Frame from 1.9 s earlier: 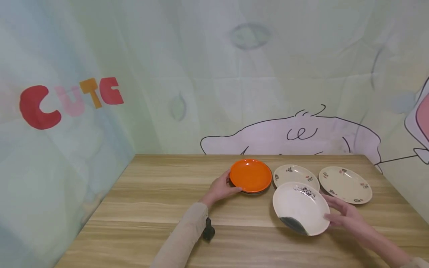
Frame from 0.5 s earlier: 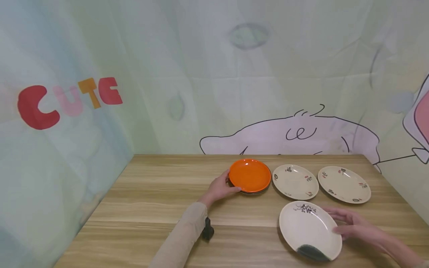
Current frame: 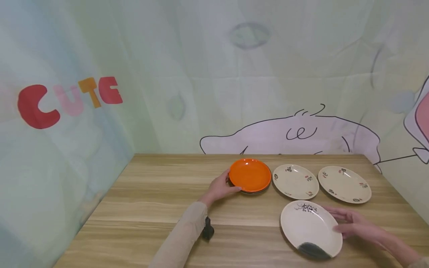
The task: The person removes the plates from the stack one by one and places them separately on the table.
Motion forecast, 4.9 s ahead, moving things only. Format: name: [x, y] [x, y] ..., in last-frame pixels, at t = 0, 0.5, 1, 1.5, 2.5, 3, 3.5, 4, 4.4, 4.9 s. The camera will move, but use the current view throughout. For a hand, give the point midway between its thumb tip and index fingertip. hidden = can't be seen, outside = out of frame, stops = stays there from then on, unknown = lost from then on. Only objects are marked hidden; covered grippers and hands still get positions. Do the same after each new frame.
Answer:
right hand: [317, 215] [317, 214] [317, 212] [308, 197] [270, 178] [263, 174] [260, 173] stops

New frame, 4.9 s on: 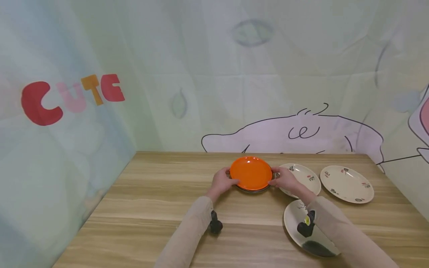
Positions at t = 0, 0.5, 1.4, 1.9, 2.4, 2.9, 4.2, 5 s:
orange plate: [251, 173] [250, 173] [248, 174] [247, 175] [245, 175] [245, 173] [225, 166] [211, 168]
left hand: [227, 174] [225, 173] [222, 173] [221, 173] [220, 172] [219, 171] [200, 165] [187, 168]

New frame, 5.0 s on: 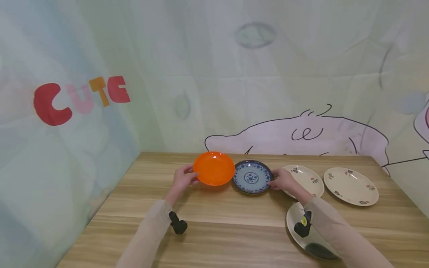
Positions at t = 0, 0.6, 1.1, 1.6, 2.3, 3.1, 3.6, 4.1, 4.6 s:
orange plate: [214, 169] [208, 172] [209, 176] stops
left hand: [190, 168] [184, 172] [184, 176] [185, 178] [183, 179] [203, 167] [217, 170] [224, 174] [228, 175]

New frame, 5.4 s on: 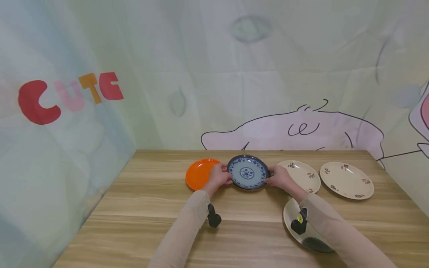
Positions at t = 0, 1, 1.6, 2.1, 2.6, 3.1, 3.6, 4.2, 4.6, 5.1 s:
blue patterned plate: [247, 172] [237, 170] [226, 168] [215, 169] [203, 166] [187, 165] [173, 167] [168, 169] [165, 171] [164, 174]
left hand: [223, 170] [213, 168] [201, 168] [191, 169] [178, 167] [161, 168] [148, 172] [143, 176] [141, 177] [141, 180]

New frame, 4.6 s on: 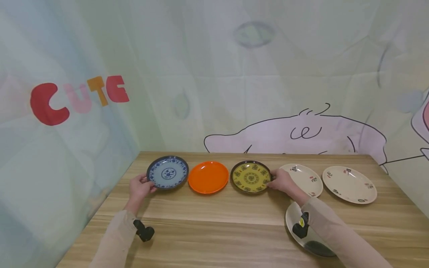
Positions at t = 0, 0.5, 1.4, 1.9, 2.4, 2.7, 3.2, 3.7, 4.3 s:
yellow patterned plate: [251, 177] [251, 177] [251, 177] [251, 177] [251, 176] [252, 178] [255, 178] [244, 187] [223, 199]
right hand: [258, 179] [258, 179] [259, 178] [259, 178] [260, 175] [262, 174] [266, 175] [256, 183] [236, 193]

